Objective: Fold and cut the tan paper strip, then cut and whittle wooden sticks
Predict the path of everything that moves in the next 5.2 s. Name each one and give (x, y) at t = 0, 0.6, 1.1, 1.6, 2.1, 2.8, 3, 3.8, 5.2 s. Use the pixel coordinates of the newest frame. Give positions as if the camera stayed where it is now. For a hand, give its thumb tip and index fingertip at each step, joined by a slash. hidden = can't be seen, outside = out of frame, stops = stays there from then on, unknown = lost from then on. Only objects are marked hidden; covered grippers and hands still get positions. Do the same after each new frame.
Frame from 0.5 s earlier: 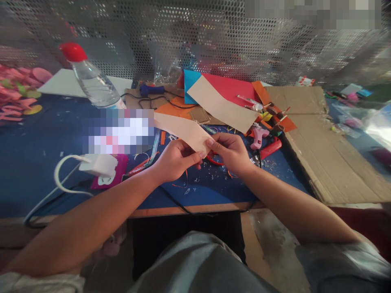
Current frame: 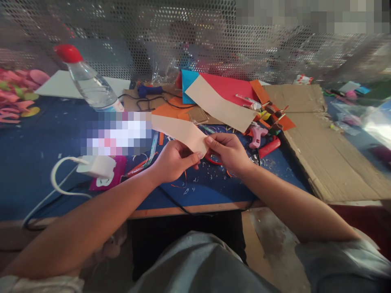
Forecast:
tan paper strip: (184, 131) (184, 131) (184, 130) (180, 131) (182, 133) (184, 136) (186, 137) (221, 96) (248, 103)
left hand: (209, 159)/(203, 157) (207, 158)/(202, 156) (209, 158)/(203, 154) (210, 150)/(206, 154) (212, 156)/(201, 173) (211, 167)/(199, 181) (212, 172)/(200, 183) (205, 182)/(188, 189) (204, 191)/(186, 197)
right hand: (204, 138)/(205, 150) (204, 138)/(205, 149) (201, 140)/(206, 153) (200, 145)/(205, 155) (201, 146)/(205, 156) (200, 149)/(202, 156) (204, 146)/(205, 154) (216, 135)/(214, 134) (221, 156)/(221, 144)

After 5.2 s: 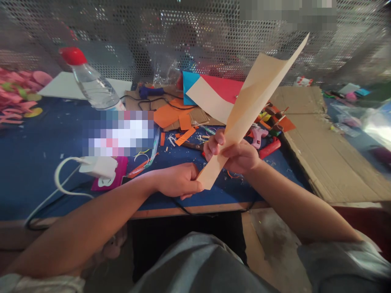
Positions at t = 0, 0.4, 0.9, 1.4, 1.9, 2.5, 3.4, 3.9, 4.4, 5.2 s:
tan paper strip: (249, 104) (252, 103) (252, 101) (247, 107) (250, 104) (251, 103) (240, 112) (247, 118) (247, 133) (240, 125)
left hand: (206, 192)/(187, 197) (205, 190)/(186, 200) (212, 191)/(187, 201) (209, 178)/(189, 187) (214, 181)/(206, 181) (216, 161)/(216, 172) (210, 158)/(216, 165) (211, 161)/(211, 158) (189, 139)/(194, 134) (204, 152)/(203, 136)
right hand: (223, 157)/(223, 144) (227, 161)/(229, 147) (221, 160)/(225, 147) (221, 161)/(220, 146) (217, 159)/(218, 146) (213, 161)/(217, 148) (204, 157)/(201, 145) (209, 145)/(212, 137) (210, 137)/(211, 120) (217, 133)/(215, 115)

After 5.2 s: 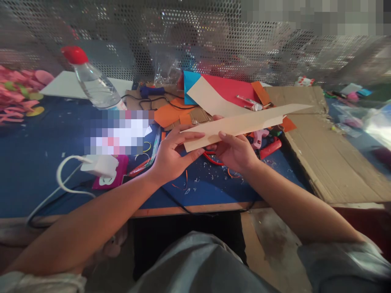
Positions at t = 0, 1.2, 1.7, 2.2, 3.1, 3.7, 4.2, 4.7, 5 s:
tan paper strip: (241, 125) (241, 124) (247, 124) (257, 127) (272, 131) (272, 128) (271, 124) (265, 123) (262, 122)
left hand: (204, 151)/(204, 135) (205, 149)/(205, 143) (207, 151)/(208, 144) (207, 155)/(211, 150) (204, 157)/(214, 150) (199, 146)/(193, 142) (209, 156)/(203, 164) unknown
right hand: (218, 132)/(216, 114) (216, 135)/(218, 110) (216, 134)/(216, 135) (214, 136)/(212, 133) (222, 128)/(216, 128) (215, 131)/(213, 130) (208, 142)/(207, 141) (217, 133)/(216, 133) (221, 128)/(217, 129)

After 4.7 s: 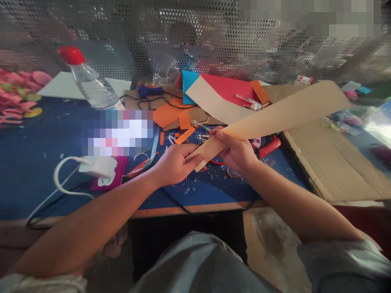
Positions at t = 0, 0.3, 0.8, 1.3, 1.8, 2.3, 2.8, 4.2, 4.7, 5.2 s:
tan paper strip: (263, 122) (260, 121) (256, 121) (247, 119) (230, 139) (227, 151) (222, 153) (217, 153) (227, 149) (188, 161)
right hand: (215, 133)/(214, 133) (219, 128)/(216, 129) (215, 130)/(213, 131) (226, 121)/(222, 122) (242, 106)/(236, 108) (252, 98)/(243, 100) (254, 98)/(246, 101) (245, 102)/(242, 102) (258, 95)/(255, 95) (213, 129)/(211, 119)

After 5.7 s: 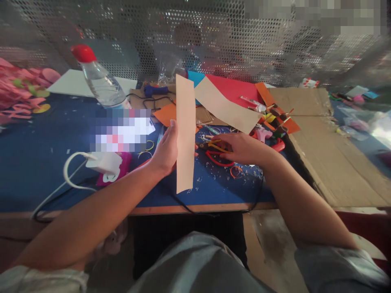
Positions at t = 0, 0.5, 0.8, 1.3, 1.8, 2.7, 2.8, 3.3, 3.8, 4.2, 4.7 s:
tan paper strip: (186, 134) (184, 126) (177, 121) (198, 119) (188, 125) (174, 117) (173, 118) (174, 122) stops
red and yellow scissors: (211, 147) (214, 138) (215, 129) (223, 150) (223, 136) (217, 156) (218, 168) (213, 167) (210, 167) stops
left hand: (175, 114)/(193, 127) (186, 120)/(184, 121) (188, 126)/(184, 125) (194, 128)/(191, 124) (204, 141)/(200, 130) (175, 124)/(173, 110) (172, 123)/(172, 110) (172, 127)/(178, 112) (174, 131)/(182, 113) stops
right hand: (222, 156)/(210, 140) (215, 147)/(208, 136) (217, 151)/(211, 135) (205, 158)/(207, 141) (205, 147)/(214, 132) (234, 192)/(213, 167) (248, 210)/(218, 183) (229, 198)/(212, 182) (215, 190)/(209, 181) (217, 194)/(205, 181) (211, 185)/(207, 180)

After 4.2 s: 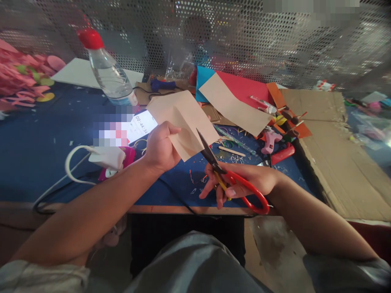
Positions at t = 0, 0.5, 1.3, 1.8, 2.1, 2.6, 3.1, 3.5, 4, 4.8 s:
tan paper strip: (185, 119) (184, 118) (184, 118) (183, 117) (183, 117) (183, 117) (184, 117) (184, 115) (185, 116) (193, 118)
red and yellow scissors: (219, 169) (219, 168) (218, 168) (217, 167) (217, 168) (216, 168) (217, 168) (217, 168) (216, 166) (217, 154)
left hand: (182, 127)/(192, 109) (184, 129)/(192, 111) (180, 127)/(184, 117) (180, 127)/(184, 115) (180, 128)/(181, 118) (180, 127)/(182, 113) (178, 114)/(187, 105) (174, 110)/(177, 110) (181, 112)/(183, 109) (196, 121)/(190, 107)
right hand: (226, 198)/(212, 182) (219, 188)/(213, 182) (218, 187)/(216, 182) (216, 185)/(215, 181) (216, 186)/(214, 181) (215, 185)/(213, 180) (214, 184)/(214, 180) (213, 185)/(213, 179) (218, 185)/(211, 178) (217, 170)/(210, 171)

